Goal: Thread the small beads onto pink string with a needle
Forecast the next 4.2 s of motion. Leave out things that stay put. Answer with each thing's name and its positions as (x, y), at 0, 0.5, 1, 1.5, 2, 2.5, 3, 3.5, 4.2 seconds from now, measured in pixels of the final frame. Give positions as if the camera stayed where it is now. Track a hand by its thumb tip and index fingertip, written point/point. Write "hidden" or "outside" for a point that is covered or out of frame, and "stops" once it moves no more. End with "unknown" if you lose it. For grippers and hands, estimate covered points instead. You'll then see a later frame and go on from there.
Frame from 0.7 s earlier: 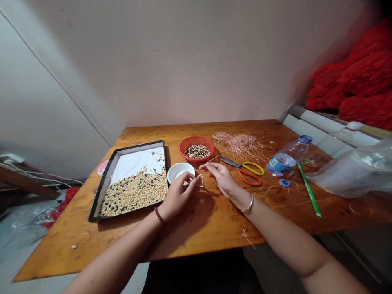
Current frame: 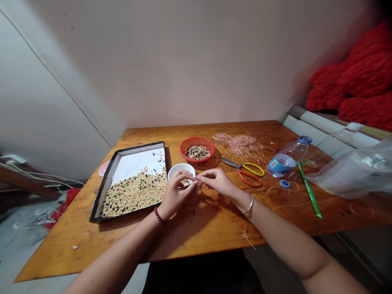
right hand: (197, 178)/(194, 180) (196, 183)/(194, 185) (196, 180)/(200, 190) (197, 177)/(199, 186) (198, 174)/(197, 183) (195, 178)/(196, 186) (194, 182)/(193, 184) (195, 177)/(195, 179) (198, 173)/(198, 177)

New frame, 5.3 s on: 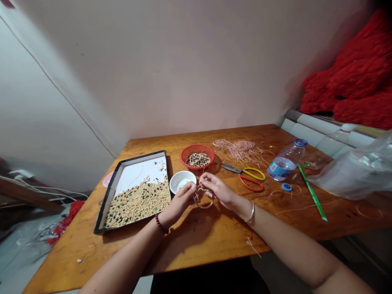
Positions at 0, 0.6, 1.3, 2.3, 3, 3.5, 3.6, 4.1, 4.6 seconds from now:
beaded loop on pink string: (204, 198) (202, 193) (199, 194) (201, 193) (202, 191) (204, 190) (205, 190) (207, 187) (199, 188)
right hand: (200, 180)/(202, 184) (202, 177)/(204, 180) (200, 179)/(199, 183) (201, 179)/(202, 182) (204, 176)/(204, 180) (206, 175)/(206, 179) (206, 174)/(206, 178) (208, 172)/(208, 177) (210, 171)/(210, 176)

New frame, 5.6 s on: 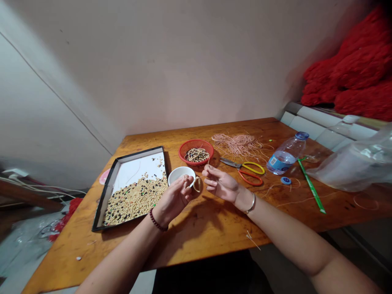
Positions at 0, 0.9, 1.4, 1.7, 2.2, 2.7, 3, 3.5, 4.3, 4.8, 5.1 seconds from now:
beaded loop on pink string: (197, 184) (200, 186) (201, 192) (202, 195) (201, 192) (200, 194) (200, 195) (203, 194) (201, 195) (203, 194) (203, 192)
left hand: (187, 178)/(190, 181) (189, 177)/(196, 178) (196, 184)/(196, 189) (195, 182)/(195, 188) (188, 176)/(188, 182) (194, 183)/(194, 184) (200, 188)/(200, 184) (201, 194)/(203, 190) (203, 188)/(204, 186) (202, 187)/(201, 190) (202, 188)/(202, 192)
right hand: (207, 168)/(208, 170) (205, 170)/(205, 173) (196, 189)/(194, 193) (197, 190)/(196, 197) (199, 178)/(197, 186) (197, 180)/(197, 188) (196, 181)/(201, 191) (198, 180)/(197, 187) (197, 182)/(196, 188) (197, 181)/(198, 187) (197, 179)/(198, 185)

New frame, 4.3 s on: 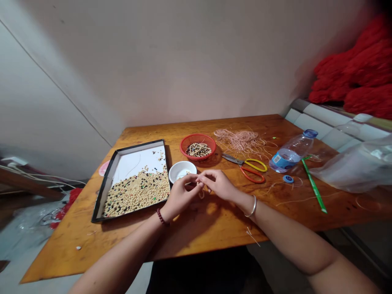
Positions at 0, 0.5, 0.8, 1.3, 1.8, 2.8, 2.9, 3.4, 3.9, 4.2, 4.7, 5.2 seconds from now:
beaded loop on pink string: (202, 191) (204, 190) (204, 189) (204, 185) (202, 185) (202, 185) (202, 185) (198, 183) (199, 186) stops
left hand: (204, 184)/(205, 182) (204, 183)/(202, 186) (204, 184)/(203, 188) (202, 186)/(199, 185) (200, 182)/(201, 180) (200, 181)/(198, 190) (200, 181)/(199, 189) (196, 175)/(204, 185) (201, 178)/(204, 183) (201, 180)/(204, 182) (203, 184)/(202, 182) (201, 179)/(201, 183)
right hand: (199, 178)/(197, 183) (199, 177)/(199, 182) (199, 174)/(199, 181) (200, 175)/(199, 182) (200, 173)/(200, 179) (200, 173)/(199, 179) (201, 172)/(200, 179) (204, 170)/(202, 174) (203, 171)/(203, 176) (203, 172)/(203, 177) (201, 173)/(201, 179) (201, 174)/(197, 179)

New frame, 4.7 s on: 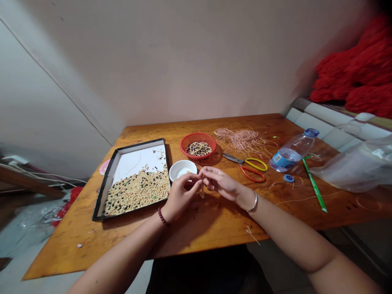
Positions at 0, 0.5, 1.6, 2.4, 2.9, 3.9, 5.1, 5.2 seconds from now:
left hand: (203, 182)/(203, 180) (201, 178)/(201, 182) (203, 180)/(203, 183) (203, 180)/(202, 182) (204, 183)/(202, 187) (199, 177)/(199, 181) (191, 178)/(188, 184) (190, 178)/(188, 183)

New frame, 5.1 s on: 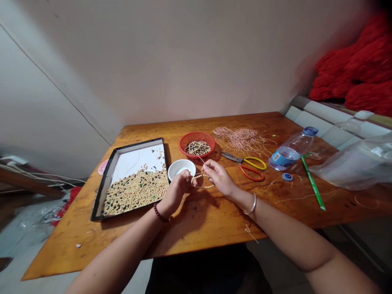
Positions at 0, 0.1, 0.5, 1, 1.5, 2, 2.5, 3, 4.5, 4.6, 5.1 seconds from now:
beaded loop on pink string: (203, 181) (203, 181) (204, 178) (207, 178) (208, 184) (207, 187) (204, 188) (194, 184) (200, 182) (202, 183) (204, 184)
left hand: (189, 177)/(187, 183) (189, 177)/(186, 182) (187, 175)/(187, 180) (188, 171)/(187, 177) (192, 174)/(191, 181) (192, 173)/(191, 182) (190, 171)/(188, 181) (187, 171)/(185, 176) (196, 180)/(189, 178) stops
right hand: (203, 166)/(203, 172) (203, 166)/(204, 171) (206, 164)/(208, 169) (206, 163)/(207, 169) (207, 165)/(205, 168) (206, 168)/(207, 169) (203, 168)/(202, 173) (193, 183)/(187, 179) (197, 173)/(200, 180) (198, 174)/(201, 181) (200, 175)/(203, 183)

